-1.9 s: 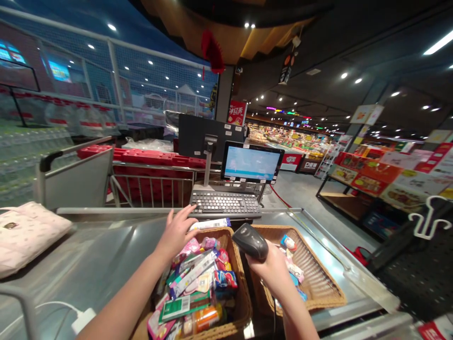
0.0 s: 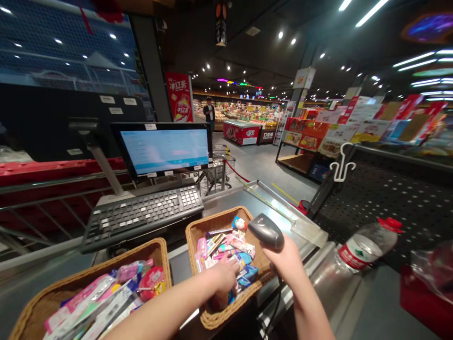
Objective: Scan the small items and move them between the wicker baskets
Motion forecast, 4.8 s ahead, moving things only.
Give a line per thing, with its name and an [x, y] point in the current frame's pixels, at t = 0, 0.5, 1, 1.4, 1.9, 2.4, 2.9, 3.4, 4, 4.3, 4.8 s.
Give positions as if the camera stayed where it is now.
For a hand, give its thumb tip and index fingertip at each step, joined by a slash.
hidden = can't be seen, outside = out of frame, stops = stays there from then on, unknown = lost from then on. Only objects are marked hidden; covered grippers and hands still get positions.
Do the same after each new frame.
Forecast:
black handheld barcode scanner: [266, 231] [266, 225] [264, 224] [263, 225] [265, 226] [264, 225] [258, 221] [208, 224] [148, 251] [139, 257] [140, 264]
white, red and blue toy candy egg: hidden hidden [221, 298] [221, 298] [225, 285] [229, 273] [208, 223] [162, 210] [106, 222] [100, 226] [108, 252]
right hand: [264, 244]/[262, 240] [263, 236]/[262, 233] [261, 235]/[260, 232] [259, 236]/[259, 233] [262, 236]/[262, 234] [261, 235]/[261, 233] [253, 231]/[254, 227] [212, 240]/[207, 225] [161, 268]/[144, 246] [151, 274]/[133, 262] [151, 281]/[138, 274]

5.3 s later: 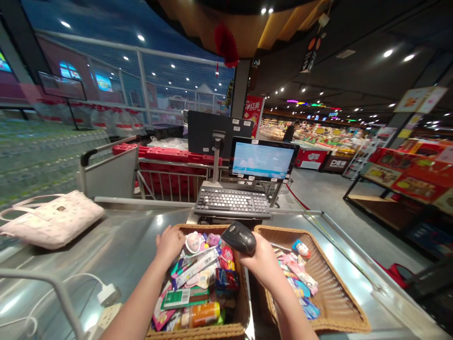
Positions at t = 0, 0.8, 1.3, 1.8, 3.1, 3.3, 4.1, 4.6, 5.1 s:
black handheld barcode scanner: [239, 238] [351, 254] [368, 257] [369, 255] [292, 231] [284, 232] [270, 236] [262, 236] [257, 240]
white, red and blue toy candy egg: [200, 223] [181, 234] stops
small yellow candy tube: hidden hidden hidden [303, 267] [253, 203] [245, 204] [228, 208] [218, 224] [219, 245]
right hand: [246, 254]/[242, 248] [343, 264]/[345, 262] [362, 266]/[361, 261] [362, 264]/[361, 258] [297, 245]/[289, 231] [291, 248]/[282, 233] [277, 252]/[267, 242] [267, 252]/[260, 240] [260, 255]/[255, 245]

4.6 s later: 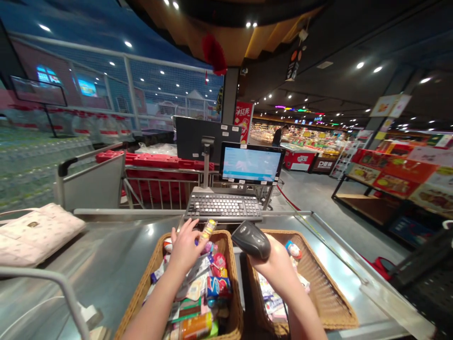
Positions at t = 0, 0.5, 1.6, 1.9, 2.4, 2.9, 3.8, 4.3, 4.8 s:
black handheld barcode scanner: [251, 240] [247, 244] [331, 259] [342, 260] [347, 257] [346, 255] [339, 248] [318, 232] [277, 225]
small yellow candy tube: [208, 230] [211, 252] [226, 267] stops
small blue gum pack: hidden hidden [301, 308] [301, 308] [301, 308] [298, 289] [294, 255] [265, 222] [237, 204]
left hand: [205, 238]/[204, 242] [212, 257]/[207, 265] [288, 287]/[291, 276] [295, 316]/[307, 303] [288, 313]/[299, 307] unknown
right hand: [256, 256]/[250, 244] [250, 259]/[245, 250] [328, 269]/[326, 266] [341, 274]/[338, 269] [346, 269]/[344, 265] [345, 266]/[343, 263] [336, 258]/[333, 251] [318, 244]/[315, 240] [280, 237]/[277, 233]

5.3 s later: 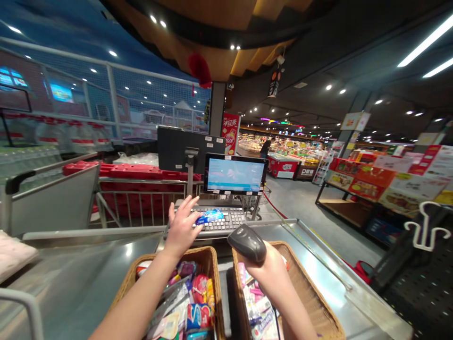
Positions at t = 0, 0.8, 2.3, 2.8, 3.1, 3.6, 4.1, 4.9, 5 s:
black handheld barcode scanner: [247, 244] [232, 255] [324, 270] [326, 266] [328, 264] [328, 263] [324, 262] [306, 255] [298, 255]
small blue gum pack: [210, 217] [197, 243] [201, 274] stops
long white candy pack with dark blue ends: hidden hidden hidden hidden hidden [276, 265] [269, 261] [259, 228] [254, 225]
left hand: [200, 222]/[203, 219] [185, 248]/[189, 246] [260, 287]/[266, 286] [264, 310]/[267, 312] unknown
right hand: [251, 259]/[246, 253] [236, 270]/[231, 261] [319, 283]/[318, 278] [324, 277]/[321, 271] [326, 275]/[322, 266] [326, 273]/[323, 268] [323, 273]/[319, 265] [304, 266]/[302, 260] [299, 266]/[295, 256]

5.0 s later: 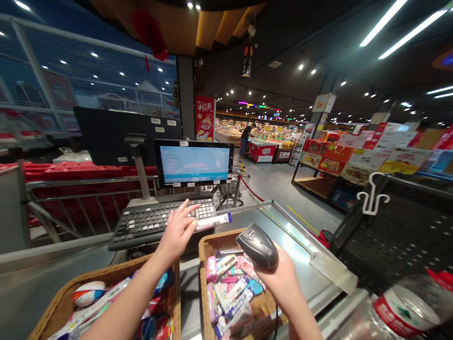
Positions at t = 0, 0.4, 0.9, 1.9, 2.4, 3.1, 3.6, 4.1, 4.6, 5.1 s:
black handheld barcode scanner: [258, 247] [227, 244] [202, 255] [175, 274] [155, 287] [241, 266] [273, 259] [282, 253] [280, 253] [262, 254]
long white candy pack with dark blue ends: [213, 221] [186, 218] [162, 224] [115, 266] [89, 311] hidden hidden hidden hidden hidden
long white candy pack with dark blue ends: hidden hidden hidden hidden hidden hidden hidden hidden [227, 253] [204, 233]
left hand: [197, 221]/[195, 234] [165, 220]/[166, 233] [137, 229]/[140, 240] [86, 274]/[93, 288] [52, 326]/[67, 330] [168, 278]/[176, 268] [228, 295]/[234, 295] unknown
right hand: [256, 260]/[254, 249] [230, 261]/[225, 248] [206, 273]/[198, 264] [176, 297]/[172, 284] [155, 311]/[154, 300] [236, 285]/[237, 278] [268, 271]/[268, 263] [280, 264]/[277, 257] [277, 265]/[274, 258] [257, 267]/[257, 258]

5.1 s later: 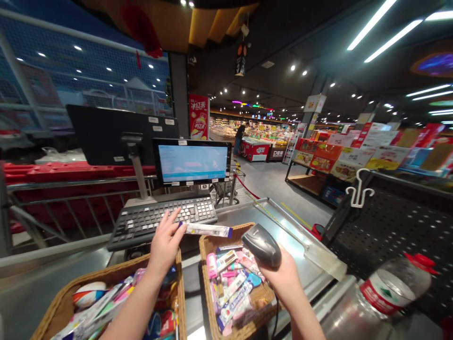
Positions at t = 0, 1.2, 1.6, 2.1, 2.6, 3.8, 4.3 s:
black handheld barcode scanner: [262, 246] [186, 273] [184, 276] [166, 288] [160, 296] [290, 253] [288, 248]
long white candy pack with dark blue ends: [206, 230] [129, 246] [120, 255] [90, 295] [84, 320] hidden hidden
left hand: [185, 225]/[186, 234] [87, 253]/[97, 261] [75, 265]/[86, 271] [38, 308]/[56, 310] outside/[32, 332] [235, 294]/[241, 289] [235, 301]/[238, 291]
right hand: [258, 257]/[257, 250] [197, 292]/[183, 267] [195, 296]/[180, 271] [176, 308]/[163, 283] [169, 316]/[157, 298] [288, 265]/[285, 252] [287, 260]/[284, 249]

